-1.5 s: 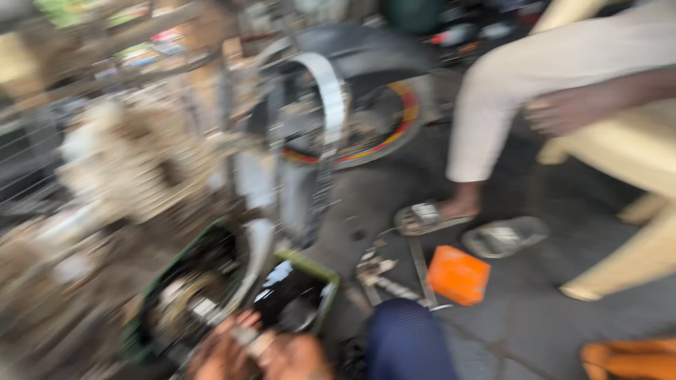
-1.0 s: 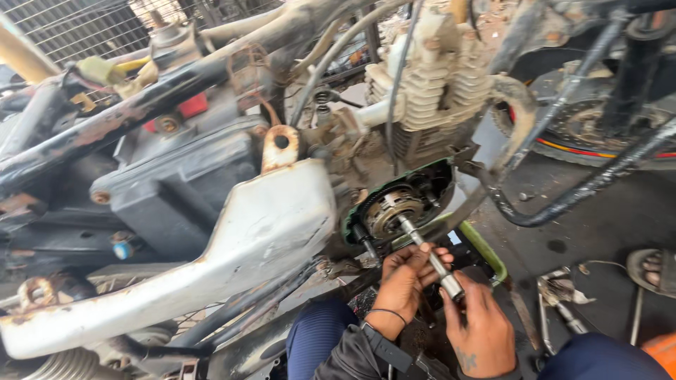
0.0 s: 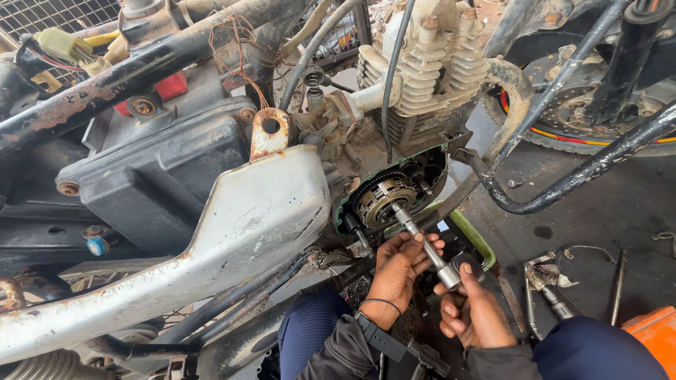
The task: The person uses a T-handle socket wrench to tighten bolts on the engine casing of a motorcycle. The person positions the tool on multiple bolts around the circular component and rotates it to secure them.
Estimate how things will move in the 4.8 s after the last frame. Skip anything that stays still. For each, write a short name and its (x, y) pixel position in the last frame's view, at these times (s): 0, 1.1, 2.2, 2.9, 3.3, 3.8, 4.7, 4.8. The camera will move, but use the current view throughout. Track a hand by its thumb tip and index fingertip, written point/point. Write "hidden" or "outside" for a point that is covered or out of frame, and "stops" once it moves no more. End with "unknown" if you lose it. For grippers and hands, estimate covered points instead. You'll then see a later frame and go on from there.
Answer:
steel socket with extension bar: (426, 246) (428, 246) (422, 243) (425, 245) (426, 247) (422, 249) (406, 243) (398, 242)
left hand: (418, 236)/(425, 235) (423, 234)/(432, 238) (420, 233)/(428, 234) (419, 232)/(429, 234) (420, 234)/(430, 233) (417, 237)/(426, 236) (400, 230)/(408, 229) (394, 227)/(401, 229)
right hand: (468, 265)/(440, 293) (444, 284)/(456, 272) (443, 280)/(444, 295) (483, 307)/(488, 316) (497, 317)/(500, 318) (420, 357)/(425, 356) outside/(376, 379) (372, 358)/(374, 356)

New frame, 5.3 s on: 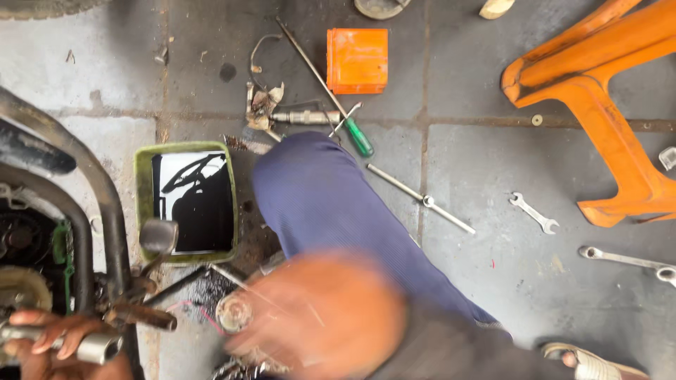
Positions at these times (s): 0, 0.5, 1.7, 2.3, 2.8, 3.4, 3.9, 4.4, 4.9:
steel socket with extension bar: (61, 341) (82, 292) (104, 285) (106, 289) (83, 310) (82, 298) (95, 289) (127, 262) (124, 265)
steel sliding T-handle bar: (421, 199) hidden (226, 136) (67, 351) outside (7, 375) outside (163, 332) (162, 325)
left hand: (11, 344)/(13, 320) (39, 307)/(50, 278) (50, 295)/(61, 278) (55, 296)/(63, 284) (46, 311)/(75, 305) (71, 290)/(93, 283) (51, 287)/(83, 280) (94, 252)/(111, 250) (79, 259)/(101, 255)
right hand: (280, 317)/(273, 287) (388, 198)/(382, 174) (272, 201)/(266, 191) (155, 300)/(158, 273) (103, 364)/(84, 318) (52, 322)/(53, 310) (85, 341)/(4, 316) (186, 281)/(123, 260) (147, 226)/(149, 257)

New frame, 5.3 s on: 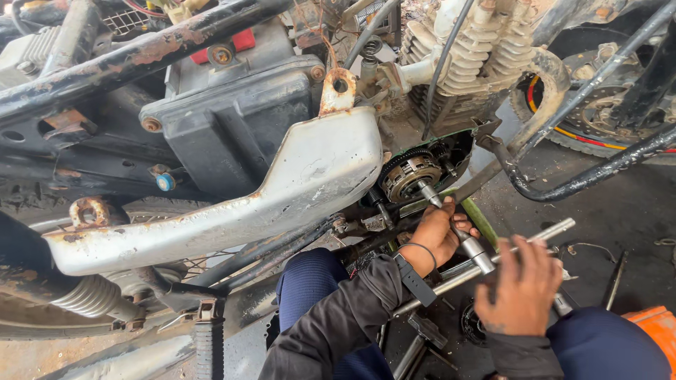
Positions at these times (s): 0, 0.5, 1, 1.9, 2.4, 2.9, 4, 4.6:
steel socket with extension bar: (453, 225) (449, 215) (453, 218) (449, 213) (452, 217) (452, 221) (456, 219) (465, 206)
steel sliding T-handle bar: (484, 268) (496, 247) (491, 258) (491, 247) (484, 261) (482, 262) (493, 246) (501, 257)
left hand: (452, 198)/(450, 205) (451, 195)/(452, 203) (447, 191)/(450, 201) (449, 198)/(454, 206) (448, 194)/(457, 208) (450, 196)/(457, 207) (452, 194)/(461, 208) (456, 185)/(464, 197)
right hand: (491, 271)/(522, 240) (470, 235)/(466, 239) (499, 232)/(469, 235) (467, 231)/(470, 230) (502, 231)/(469, 235) (468, 250)/(483, 224) (482, 260)/(523, 238) (505, 217)/(484, 224)

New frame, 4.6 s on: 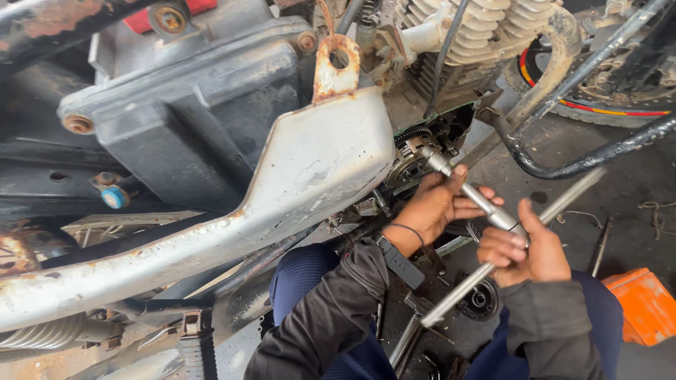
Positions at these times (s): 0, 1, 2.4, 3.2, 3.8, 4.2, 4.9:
steel socket with extension bar: (468, 190) (453, 206) (454, 205) (456, 203) (453, 206) (446, 204) (464, 200)
steel sliding T-handle bar: (512, 247) (485, 263) (503, 241) (506, 250) (482, 263) (475, 260) (473, 263)
left hand: (459, 167)/(466, 179) (447, 175)/(466, 196) (469, 197)/(486, 223) (471, 199)/(481, 216) (452, 188)/(462, 204) (454, 300)/(452, 229) (521, 257)/(509, 247)
right hand: (518, 203)/(491, 210) (468, 249)/(477, 218) (496, 214)/(470, 220) (470, 240)/(482, 216) (454, 244)/(478, 226) (460, 248)/(474, 227) (467, 239)/(477, 229)

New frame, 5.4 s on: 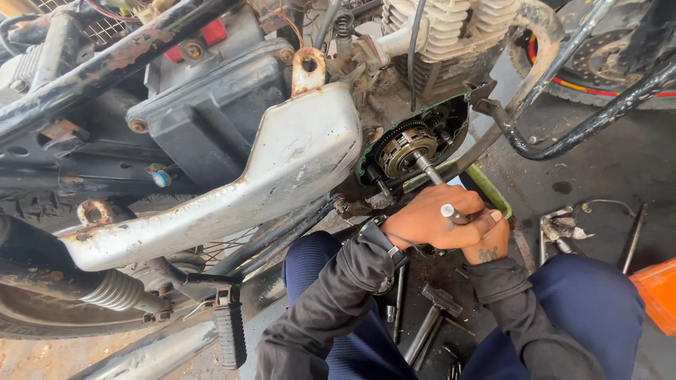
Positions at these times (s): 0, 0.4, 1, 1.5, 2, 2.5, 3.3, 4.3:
steel socket with extension bar: (434, 177) (448, 192) (445, 210) (437, 204) (438, 199) (444, 200) stops
steel sliding T-handle bar: (459, 217) (466, 235) (481, 252) (474, 245) (479, 221) (493, 222) (486, 228) (487, 228)
left hand: (493, 220)/(467, 224) (459, 239)/(458, 190) (436, 193)/(441, 201) (429, 188)/(436, 193) (437, 190)/(450, 197) (444, 190)/(453, 201) (447, 185)/(450, 196) (447, 182)/(453, 190)
right hand: (453, 216)/(457, 207) (459, 222)/(464, 216) (462, 240)/(472, 226) (453, 233)/(463, 217) (457, 218)/(451, 213) (505, 206)/(474, 212) (486, 217)/(467, 227) (489, 219)/(478, 236)

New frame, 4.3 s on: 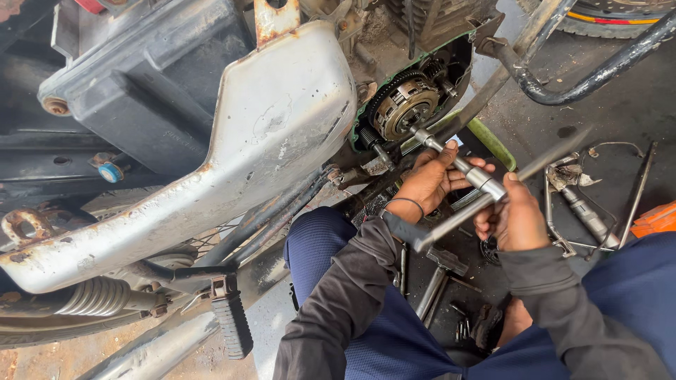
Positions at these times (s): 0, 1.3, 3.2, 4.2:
steel socket with extension bar: (452, 159) (444, 166) (441, 150) (455, 171)
steel sliding T-handle bar: (501, 192) (459, 220) (433, 225) (472, 223)
left hand: (453, 141)/(459, 150) (450, 152)/(454, 162) (424, 131)/(430, 133) (450, 139)/(452, 149)
right hand: (504, 182)/(490, 202) (437, 208)/(458, 178) (464, 153)/(456, 158) (465, 195)/(477, 178)

